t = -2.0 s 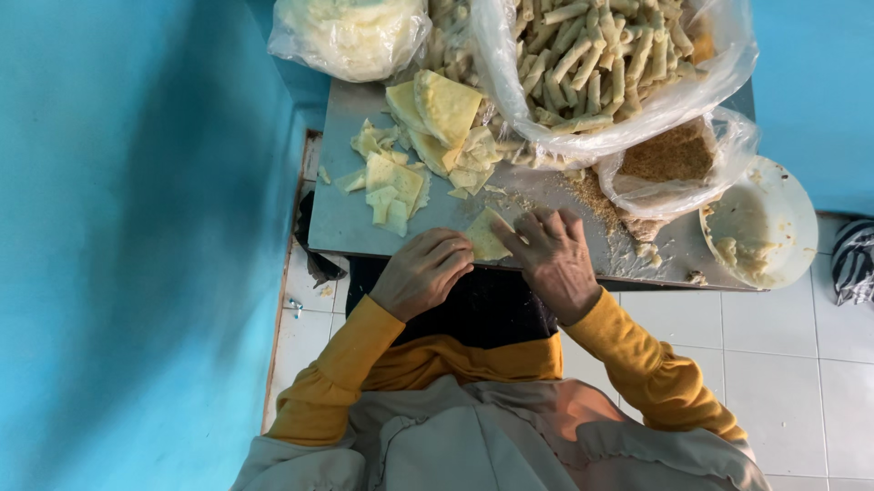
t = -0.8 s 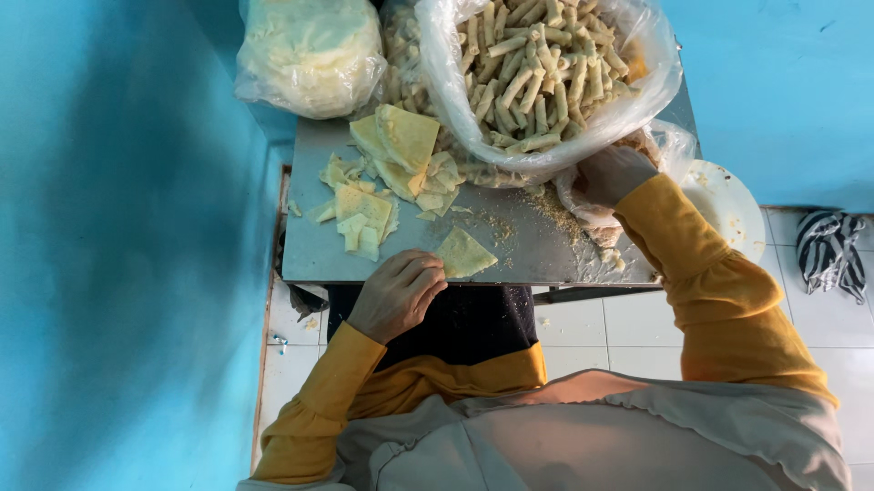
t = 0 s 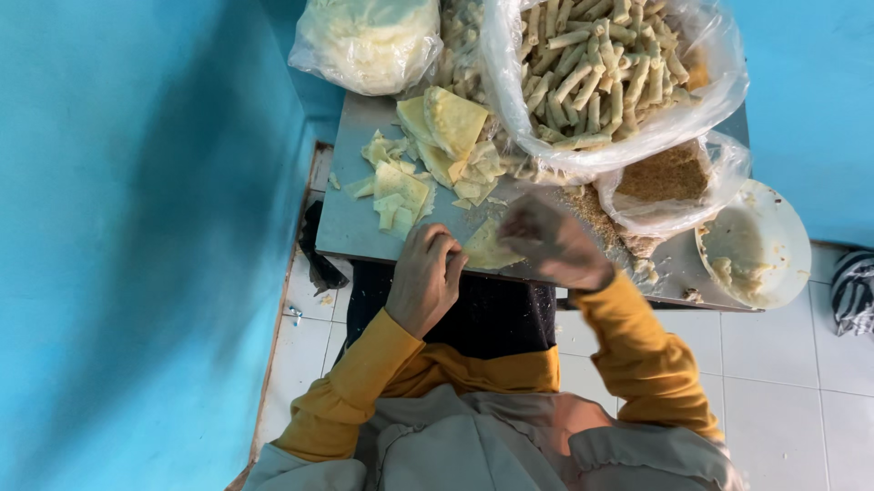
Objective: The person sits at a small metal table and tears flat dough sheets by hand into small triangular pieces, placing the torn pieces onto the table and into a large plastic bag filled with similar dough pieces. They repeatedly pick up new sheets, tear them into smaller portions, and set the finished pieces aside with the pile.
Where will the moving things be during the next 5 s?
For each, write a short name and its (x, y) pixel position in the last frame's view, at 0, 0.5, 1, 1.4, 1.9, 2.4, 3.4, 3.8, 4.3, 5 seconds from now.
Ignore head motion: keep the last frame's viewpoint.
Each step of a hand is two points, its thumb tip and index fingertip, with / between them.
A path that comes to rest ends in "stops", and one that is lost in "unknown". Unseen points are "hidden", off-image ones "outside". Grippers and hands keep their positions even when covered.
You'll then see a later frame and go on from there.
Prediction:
triangular yellow dough wrapper: (489, 245) (492, 247) (497, 242) (499, 244) (490, 236) (486, 226) (489, 234) (490, 228) hidden hidden
left hand: (465, 258)/(454, 252) (464, 255)/(454, 250) (482, 267)/(486, 251) (479, 276)/(491, 251) (481, 272)/(486, 253) (472, 252)/(480, 239) (476, 252)/(480, 239) (473, 248)/(477, 235) (476, 251)/(477, 220) (394, 192)/(380, 169)
right hand: (513, 243)/(515, 225) (530, 248)/(525, 243) (524, 248)/(524, 233) (527, 254)/(520, 225) (512, 259)/(503, 229) (494, 241)/(490, 211) (502, 245)/(503, 216) (499, 230)/(497, 201) (510, 250)/(497, 206) (648, 130)/(629, 80)

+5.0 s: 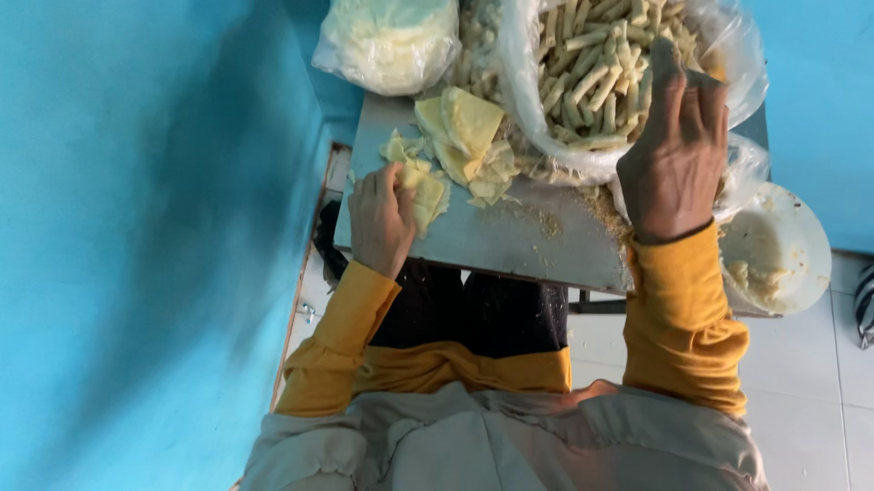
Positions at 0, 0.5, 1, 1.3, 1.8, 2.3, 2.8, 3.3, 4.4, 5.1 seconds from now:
pale torn dough sheet: (425, 192) (434, 196) (483, 200) (486, 191) (511, 194) (526, 203) (506, 196) (509, 199) (511, 210) (512, 214)
left hand: (412, 190)/(399, 167) (423, 183)/(420, 176) (460, 198)/(462, 175) (489, 217)/(469, 178) (482, 203)/(479, 185) (440, 194)/(448, 168) (505, 217)/(500, 210) (506, 226)/(499, 219) (506, 228)/(501, 219) (428, 187)/(428, 162)
right hand: (666, 131)/(647, 81) (452, 188)/(464, 141) (488, 188)/(504, 145) (508, 193)/(513, 158) (528, 191)/(532, 157) (540, 195)/(555, 158) (518, 212)/(533, 184) (519, 218)/(535, 192) (525, 234)/(540, 204) (536, 223)/(521, 215)

